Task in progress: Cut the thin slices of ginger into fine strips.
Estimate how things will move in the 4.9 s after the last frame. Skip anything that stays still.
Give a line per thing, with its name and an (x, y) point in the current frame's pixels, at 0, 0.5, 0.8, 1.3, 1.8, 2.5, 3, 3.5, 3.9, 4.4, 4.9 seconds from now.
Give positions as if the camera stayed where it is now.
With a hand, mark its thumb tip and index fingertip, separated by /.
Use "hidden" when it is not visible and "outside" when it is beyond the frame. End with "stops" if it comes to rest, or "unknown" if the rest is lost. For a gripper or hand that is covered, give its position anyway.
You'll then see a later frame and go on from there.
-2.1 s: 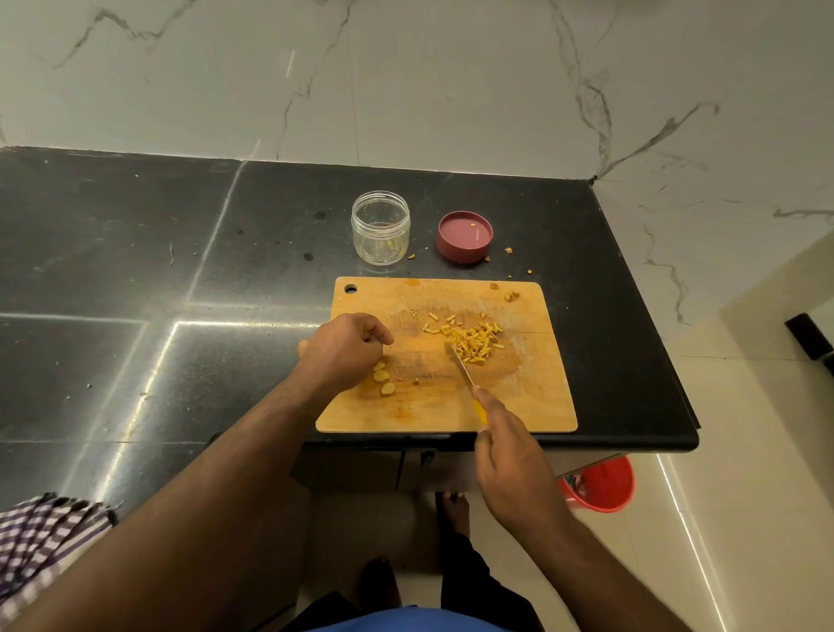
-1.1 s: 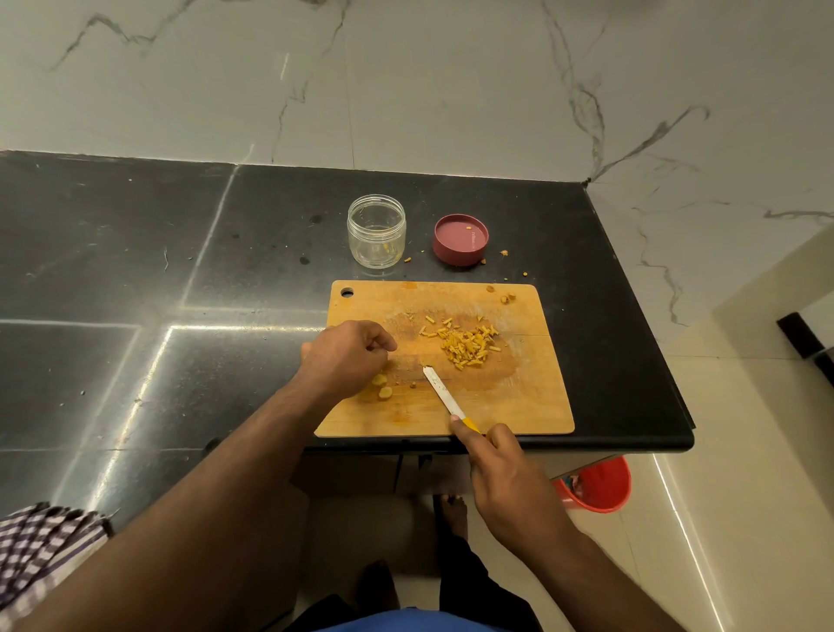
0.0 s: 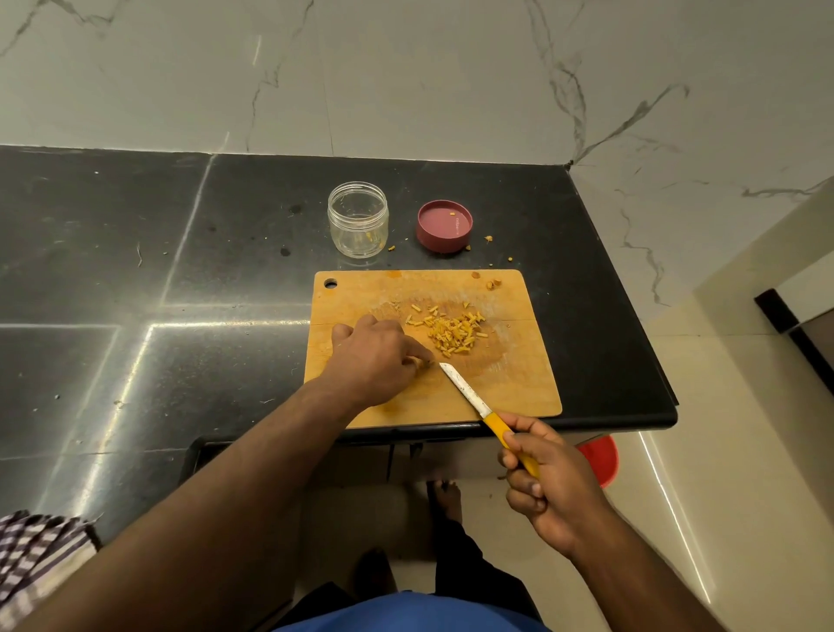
yellow-handled knife: (486, 413) (490, 403) (483, 399) (455, 402) (453, 419) (460, 389) (434, 381) (431, 391) (429, 379) (436, 396) (420, 377)
thin ginger slice: (373, 383) (373, 383) (373, 383) (374, 384) (371, 351) (396, 348) (402, 352) stops
left hand: (416, 352)/(435, 347) (379, 329)/(399, 329) (354, 331)/(370, 332) (377, 378)/(383, 372) (371, 344)/(377, 341) (390, 345)/(390, 341) (398, 348)/(399, 344) (399, 347)/(393, 354) stops
right hand: (507, 439)/(493, 421) (506, 422)/(496, 404) (496, 418)/(487, 401) (470, 420)/(459, 400) (470, 435)/(459, 415) (472, 413)/(462, 383) (441, 407)/(433, 365) (444, 441)/(431, 408) (435, 413)/(430, 366) (443, 437)/(435, 386) (431, 417)/(422, 372)

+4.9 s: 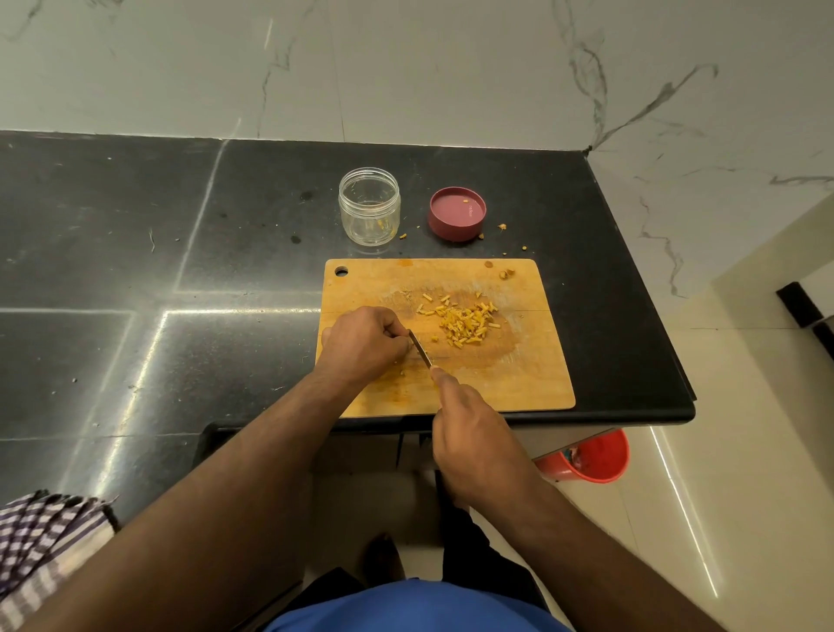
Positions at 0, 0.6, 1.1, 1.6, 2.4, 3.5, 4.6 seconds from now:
yellow-handled knife: (431, 367) (429, 366) (438, 375) (439, 387) (440, 385) (430, 381) (487, 385)
left hand: (408, 338)/(405, 344) (405, 338)/(403, 344) (404, 339)/(404, 342) (402, 338)/(403, 341) (399, 339)/(403, 342) (378, 327)/(388, 322) (371, 340)/(378, 336)
right hand: (442, 407)/(433, 363) (437, 397)/(432, 351) (445, 410)/(440, 363) (445, 420)/(439, 371) (445, 419)/(441, 369) (440, 415)/(431, 370) (494, 420)/(485, 378)

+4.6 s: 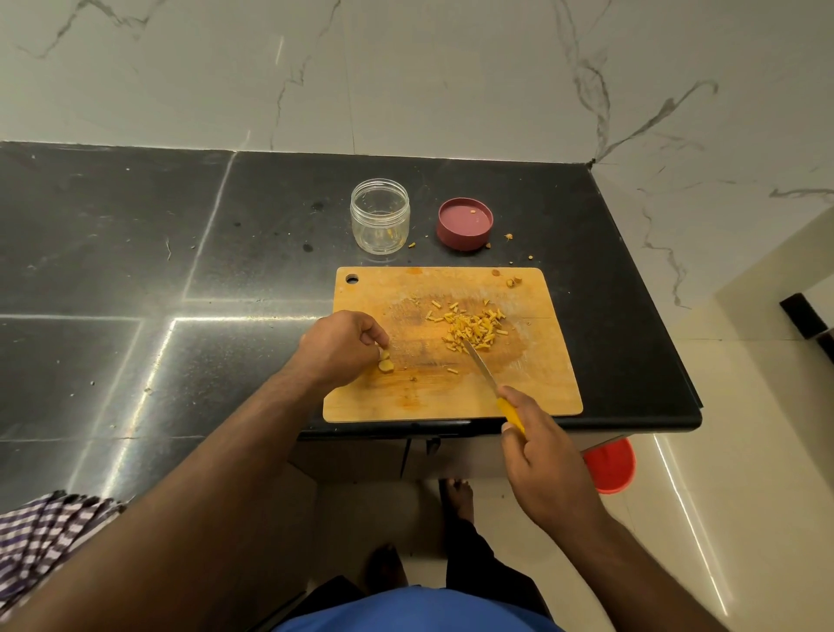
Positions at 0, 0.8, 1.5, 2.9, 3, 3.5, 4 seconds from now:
yellow-handled knife: (496, 390) (490, 398) (479, 388) (453, 376) (447, 372) (458, 384) (449, 385)
thin ginger slice: (386, 365) (400, 345) (424, 344) (427, 350) stops
left hand: (382, 346)/(389, 341) (397, 338)/(408, 337) (418, 345)/(422, 336) (421, 343)/(421, 346) stops
right hand: (503, 425)/(495, 383) (506, 428)/(492, 389) (488, 412)/(480, 369) (455, 410)/(453, 362) (449, 408)/(448, 361) (461, 419)/(459, 369) (453, 422)/(452, 372)

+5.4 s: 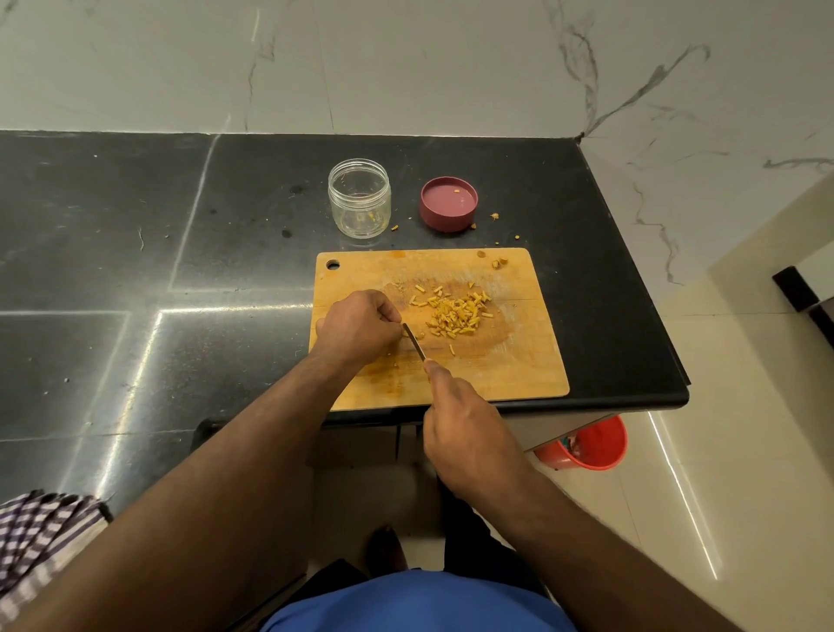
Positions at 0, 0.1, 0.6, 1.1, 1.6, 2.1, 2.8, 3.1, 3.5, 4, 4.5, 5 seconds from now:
yellow-handled knife: (425, 361) (432, 373) (422, 361) (431, 368) (434, 382) (430, 374) (464, 363) (448, 371) (459, 370) (460, 364) (431, 354) (439, 372)
thin ginger slice: hidden hidden hidden hidden hidden (368, 353) (368, 353) (371, 354) (392, 330) (407, 330) stops
left hand: (400, 326)/(396, 326) (398, 326)/(397, 326) (396, 327)/(396, 323) (394, 328)/(396, 322) (395, 328)/(396, 319) (371, 318)/(383, 314) (361, 340)/(372, 332) (372, 349)/(376, 344) (391, 324)/(403, 319) (401, 327)/(402, 315) (406, 327)/(402, 327) (407, 329)/(401, 331)
right hand: (430, 398)/(429, 349) (434, 411)/(432, 360) (428, 396)/(426, 348) (434, 401)/(432, 350) (440, 417)/(433, 365) (440, 406)/(432, 358) (471, 395)/(463, 350) (457, 398)/(449, 353) (468, 396)/(459, 353) (465, 390)/(458, 346) (436, 388)/(433, 340) (444, 404)/(439, 354)

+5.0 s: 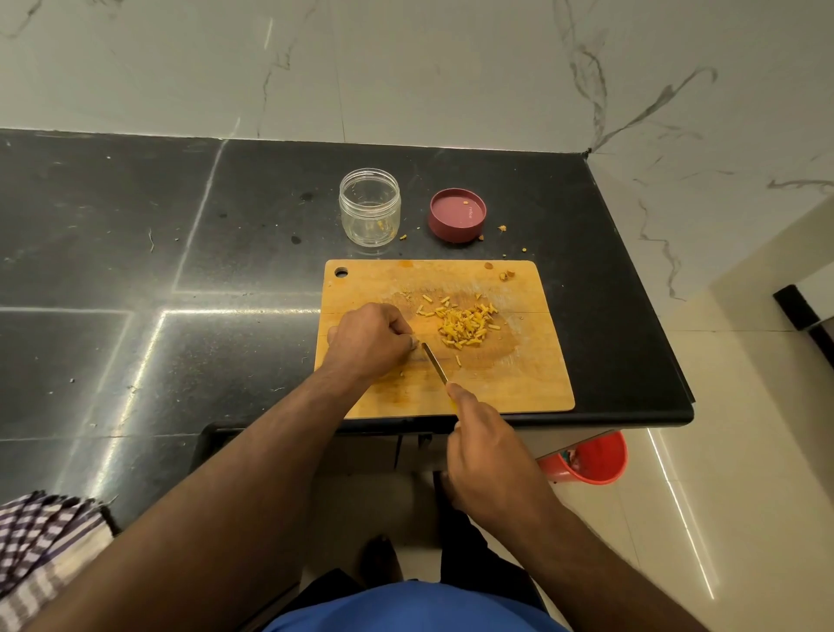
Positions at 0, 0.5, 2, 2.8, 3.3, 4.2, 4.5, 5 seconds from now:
yellow-handled knife: (447, 383) (432, 365) (429, 362) (427, 364) (430, 373) (427, 367) (439, 387) (432, 381)
left hand: (414, 338)/(409, 341) (413, 337)/(410, 341) (407, 335)/(409, 336) (401, 333)/(401, 325) (399, 336)/(400, 327) (399, 334)/(401, 325) (399, 334)/(399, 325) (378, 323)/(385, 319)
right hand: (451, 416)/(448, 366) (435, 398)/(434, 350) (432, 393)/(430, 345) (432, 400)/(431, 350) (430, 407)/(431, 357) (429, 401)/(429, 352) (443, 422)/(439, 372) (444, 413)/(440, 365)

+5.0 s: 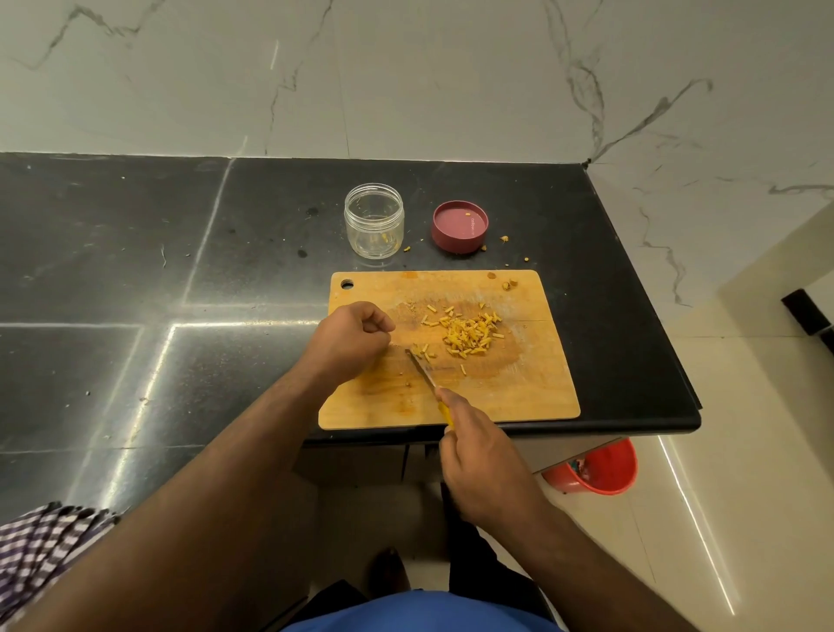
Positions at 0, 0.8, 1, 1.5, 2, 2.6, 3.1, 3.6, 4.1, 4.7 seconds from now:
yellow-handled knife: (437, 390) (462, 399) (464, 391) (459, 386) (442, 376) (451, 380) (443, 381) (438, 373) (445, 384) (446, 393)
thin ginger slice: hidden (370, 359) (394, 345) (417, 349) stops
left hand: (383, 333)/(390, 329) (370, 361)/(371, 351) (396, 353)/(402, 339) (414, 349)/(414, 339) (415, 348)/(416, 344) stops
right hand: (449, 421)/(445, 374) (471, 425)/(463, 378) (473, 419)/(464, 373) (466, 412)/(459, 367) (446, 406)/(441, 361) (455, 411)/(451, 363) (445, 422)/(438, 379) (442, 406)/(440, 359) (449, 420)/(446, 370) (450, 429)/(446, 379)

